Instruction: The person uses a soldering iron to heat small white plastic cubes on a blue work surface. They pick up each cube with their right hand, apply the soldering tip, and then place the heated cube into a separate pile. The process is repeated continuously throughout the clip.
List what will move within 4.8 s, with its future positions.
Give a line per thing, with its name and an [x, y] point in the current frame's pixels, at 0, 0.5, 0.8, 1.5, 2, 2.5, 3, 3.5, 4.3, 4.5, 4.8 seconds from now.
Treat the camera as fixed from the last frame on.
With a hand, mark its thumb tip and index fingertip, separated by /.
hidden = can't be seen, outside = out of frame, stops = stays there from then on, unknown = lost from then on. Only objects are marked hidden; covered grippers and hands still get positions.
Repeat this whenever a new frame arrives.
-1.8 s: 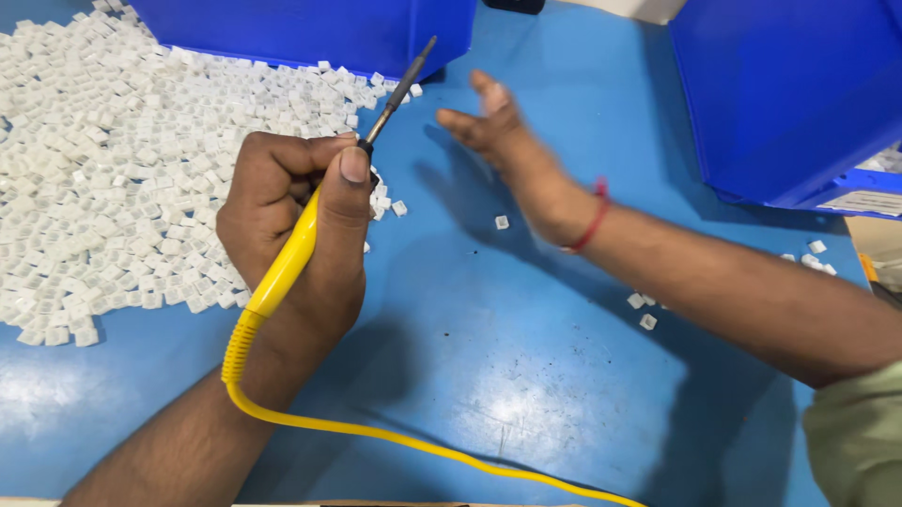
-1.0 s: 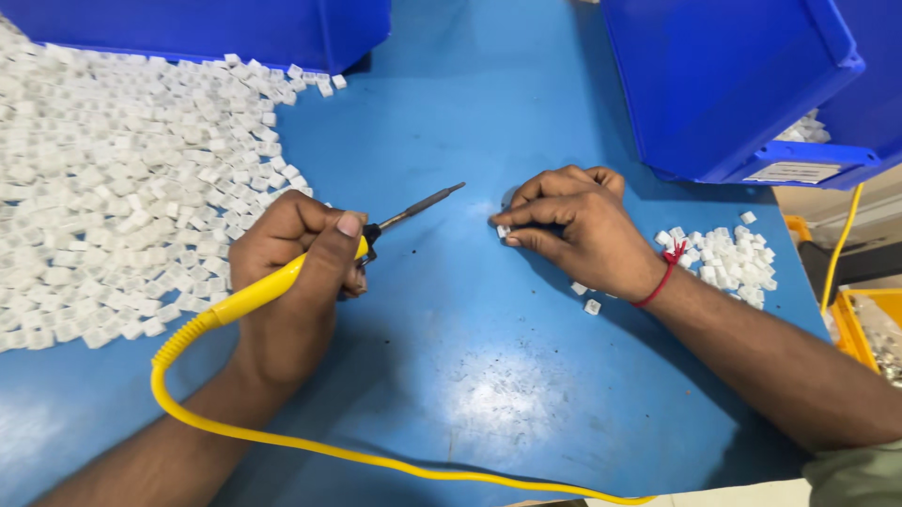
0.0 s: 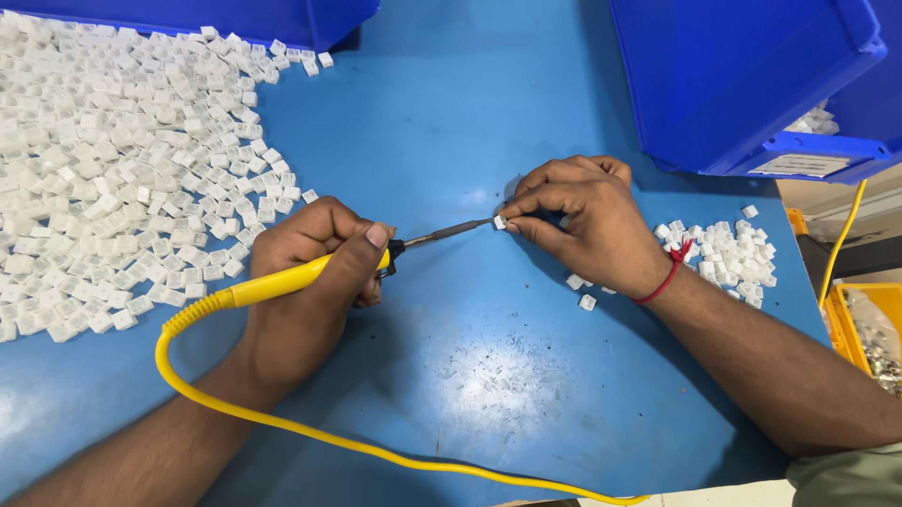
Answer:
yellow soldering iron: [361, 259] [365, 262] [339, 239] [328, 230] [329, 229] [343, 236] [345, 238] [347, 228] stops
small white plastic cube: [499, 223] [499, 221] [406, 138] stops
handful of white plastic cubes: hidden hidden hidden [581, 235] [543, 257] [537, 267] [585, 278] [592, 269] [592, 269] [593, 266] [600, 269]
small heap of white plastic cubes: [726, 255] [726, 255] [726, 255] [726, 255] [726, 255] [726, 255] [726, 255] [733, 243] [712, 273] [692, 271] [672, 277]
left hand: [378, 237]/[374, 258] [386, 239]/[384, 262] [346, 208]/[357, 227] [325, 195]/[337, 207] [332, 196]/[344, 209] [347, 206]/[357, 218] [342, 208]/[347, 226] [341, 197]/[348, 217] [341, 197]/[346, 212] [339, 195]/[342, 203] [343, 198]/[347, 202]
right hand: [508, 231]/[505, 224] [508, 232]/[507, 224] [506, 238]/[523, 217] [552, 248]/[589, 202] [526, 296]/[528, 209] [532, 310]/[527, 232] [644, 322]/[639, 249] [703, 243]/[721, 195] [703, 304]/[728, 206] [664, 321]/[670, 217] [634, 316]/[635, 221]

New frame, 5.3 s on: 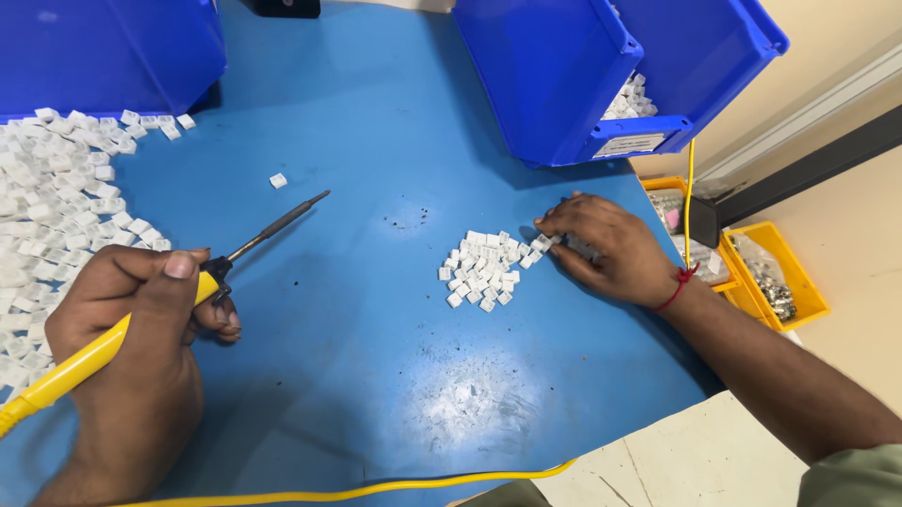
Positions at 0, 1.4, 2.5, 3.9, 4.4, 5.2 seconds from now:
yellow soldering iron: [192, 290] [191, 307] [240, 347] [230, 346] [237, 350] [208, 331]
small white plastic cube: hidden [400, 279] [387, 281] [386, 282] [387, 282] [192, 176]
handful of white plastic cubes: [481, 269] [432, 277] [429, 268] stops
left hand: [179, 259]/[197, 268] [188, 273]/[212, 281] [244, 317]/[252, 338] [227, 315]/[242, 332] [239, 317]/[247, 340] [198, 300]/[219, 312]
right hand: [552, 254]/[539, 226] [416, 290]/[391, 270] [401, 290]/[393, 280] [400, 291]/[397, 278] [401, 289]/[396, 280] [411, 273]/[403, 255]

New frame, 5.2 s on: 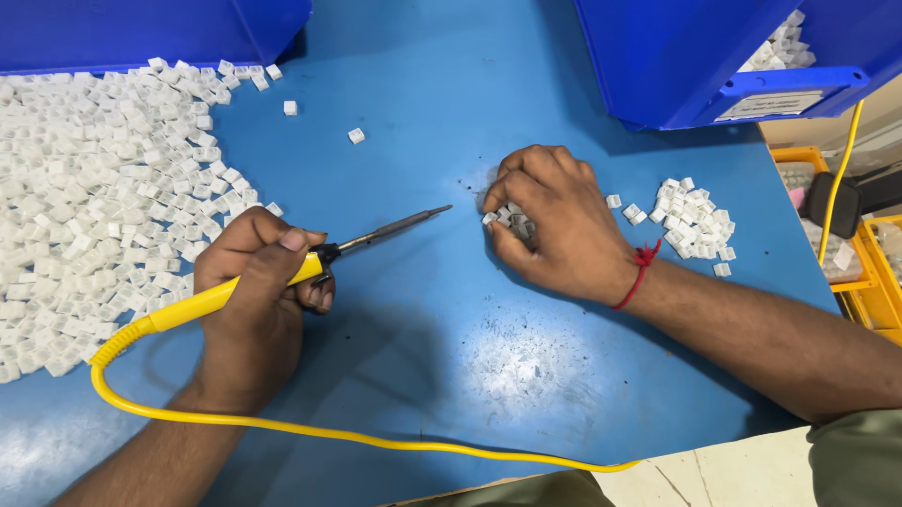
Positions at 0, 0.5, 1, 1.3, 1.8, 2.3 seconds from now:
yellow soldering iron: [299, 269] [321, 289] [328, 291] [310, 278] [304, 272] [316, 283]
small white plastic cube: [489, 218] [473, 238] stops
left hand: [291, 238]/[309, 252] [322, 257]/[329, 278] [333, 258]/[339, 281] [310, 246]/[325, 263] [301, 240]/[318, 258] [318, 254]/[327, 273]
right hand: [495, 231]/[489, 211] [487, 246]/[478, 235] [486, 245]/[480, 237] [481, 251]/[481, 226] [479, 251]/[475, 233] [484, 247]/[479, 237]

